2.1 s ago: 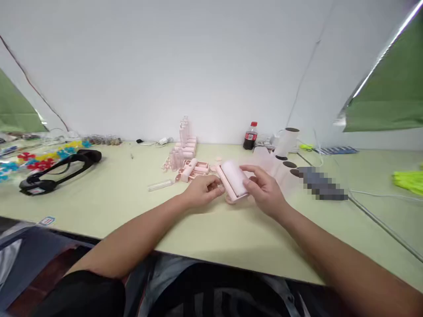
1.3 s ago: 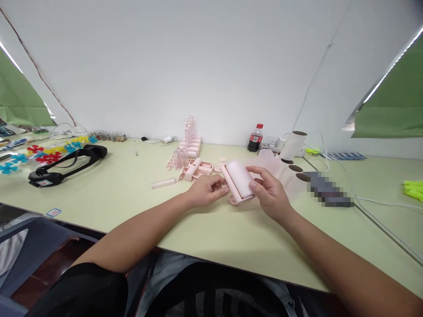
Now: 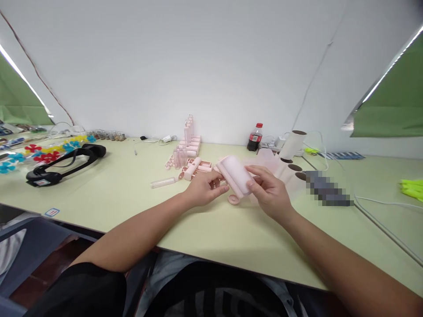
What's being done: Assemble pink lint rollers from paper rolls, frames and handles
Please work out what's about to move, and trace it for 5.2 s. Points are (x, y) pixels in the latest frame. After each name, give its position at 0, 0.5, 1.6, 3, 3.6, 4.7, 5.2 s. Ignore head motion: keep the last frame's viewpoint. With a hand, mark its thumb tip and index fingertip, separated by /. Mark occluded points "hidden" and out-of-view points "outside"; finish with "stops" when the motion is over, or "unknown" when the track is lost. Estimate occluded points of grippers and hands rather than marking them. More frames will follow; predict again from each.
assembled pink lint roller: (235, 176) (234, 169) (244, 151) (253, 161) (258, 129) (209, 140) (210, 140)
left hand: (228, 188)/(223, 186) (229, 182)/(216, 184) (226, 186)/(227, 188) (249, 214)/(235, 212) (239, 179)/(237, 180) (212, 117)/(210, 118) (207, 109)/(206, 109)
right hand: (247, 181)/(242, 171) (245, 186)/(253, 157) (253, 173)/(246, 180) (235, 187)/(245, 183) (237, 188)/(231, 175) (223, 199)/(218, 194) (220, 205)/(215, 198)

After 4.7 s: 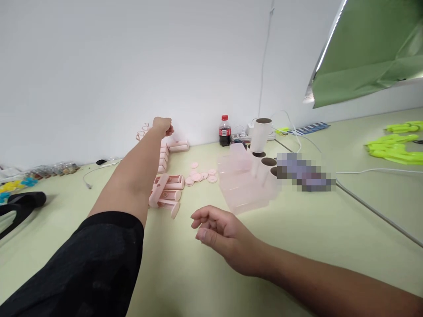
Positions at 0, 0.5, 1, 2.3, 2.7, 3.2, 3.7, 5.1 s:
white paper roll: (261, 135) (261, 135) (261, 135) (261, 135) (269, 129) (235, 193) (215, 221) (221, 250)
left hand: (174, 119)/(172, 121) (158, 114)/(157, 115) (120, 178)/(123, 180) (136, 175)/(138, 179) (137, 174)/(140, 179) (171, 189)/(173, 194) (157, 183)/(159, 186) (204, 211)/(210, 205)
right hand: (196, 233)/(191, 224) (193, 243)/(188, 230) (198, 236)/(196, 231) (239, 151)/(250, 135) (243, 144)/(256, 129) (235, 197)/(233, 177) (235, 198)/(243, 168) (219, 217)/(216, 196)

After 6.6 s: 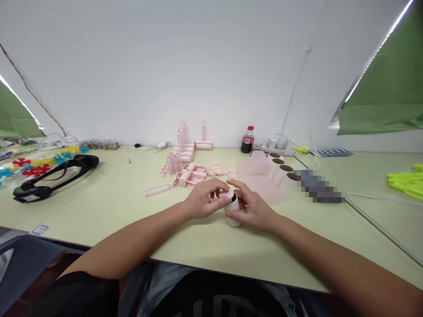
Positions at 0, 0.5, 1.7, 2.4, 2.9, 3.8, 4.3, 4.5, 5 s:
left hand: (229, 199)/(229, 193) (231, 204)/(230, 195) (230, 202)/(231, 195) (229, 201)/(230, 195) (229, 201)/(230, 194) (228, 200)/(229, 193) (228, 200)/(222, 175) (228, 201)/(223, 176) (228, 200)/(226, 179)
right hand: (226, 213)/(224, 183) (226, 213)/(223, 183) (225, 214)/(222, 182) (225, 213)/(222, 183) (226, 212)/(223, 183) (227, 210)/(222, 183) (227, 209)/(222, 186) (227, 209)/(223, 184) (227, 209)/(220, 192)

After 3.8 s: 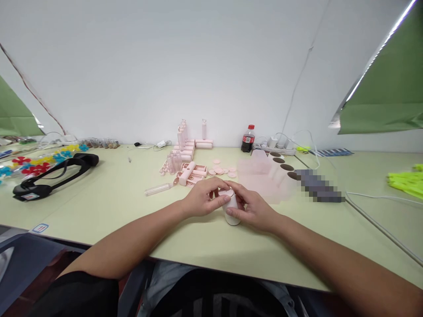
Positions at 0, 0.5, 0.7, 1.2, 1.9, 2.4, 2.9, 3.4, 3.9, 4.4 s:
white paper roll: (231, 209) (230, 209) (230, 209) (230, 209) (231, 209) (231, 209) (231, 208) (237, 195) (234, 202) (233, 202)
round pink end cap: (226, 193) (226, 192) (226, 192) (226, 193) (228, 195) (229, 194) (229, 194) (242, 179) (235, 186) (235, 186)
left hand: (229, 199)/(229, 192) (228, 200)/(223, 174) (228, 200)/(224, 175) (228, 199)/(226, 179) (222, 191)/(226, 182) (223, 191)/(228, 187) (223, 190)/(227, 185) (211, 185)/(216, 181) (221, 185)/(218, 175) (214, 185)/(217, 183)
right hand: (227, 210)/(222, 182) (227, 209)/(223, 185) (228, 208)/(223, 183) (228, 209)/(220, 191) (228, 209)/(220, 192) (228, 208)/(221, 191) (229, 208)/(223, 189) (237, 194)/(238, 178) (232, 202)/(230, 184) (231, 203)/(230, 185)

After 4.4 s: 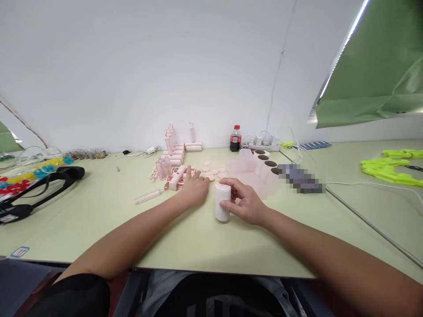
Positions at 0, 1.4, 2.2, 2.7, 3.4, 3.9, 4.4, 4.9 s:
white paper roll: (223, 203) (231, 176) (218, 180) (215, 194) (221, 196) (219, 194) (224, 189) (223, 191)
round pink end cap: (223, 187) (249, 174) (233, 186) (216, 179) (225, 193) (223, 191) (231, 186) (230, 188)
left hand: (205, 187)/(209, 184) (210, 177)/(203, 177) (203, 173)/(199, 172) (217, 190)/(216, 177) (224, 205)/(226, 185) (210, 186)/(212, 179) (218, 196)/(220, 184) (219, 197)/(221, 188)
right hand: (221, 203)/(219, 185) (241, 170)/(248, 174) (226, 185)/(234, 188) (217, 204)/(223, 204) (225, 190)/(216, 189) (223, 190)/(219, 189) (231, 184)/(225, 181) (231, 185)/(224, 182)

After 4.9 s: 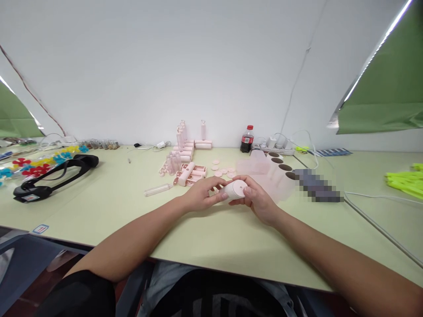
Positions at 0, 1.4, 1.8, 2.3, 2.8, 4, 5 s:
white paper roll: (233, 191) (230, 191) (230, 191) (230, 191) (227, 199) (228, 199) (233, 187)
round pink end cap: (240, 188) (238, 189) (238, 189) (237, 191) (231, 202) (231, 201) (244, 181)
pink roller frame: (186, 173) (190, 168) (191, 166) (201, 164) (206, 167) (216, 178) (218, 172)
left hand: (228, 196)/(229, 187) (190, 173)/(188, 171) (191, 169)/(189, 168) (200, 169)/(199, 162) (204, 173)/(203, 166) (213, 184)/(213, 178) (214, 171)/(211, 165)
right hand: (242, 185)/(234, 182) (240, 188)/(232, 183) (240, 189)/(232, 184) (239, 190)/(231, 185) (231, 202)/(225, 191) (232, 201)/(225, 191) (246, 176)/(231, 179)

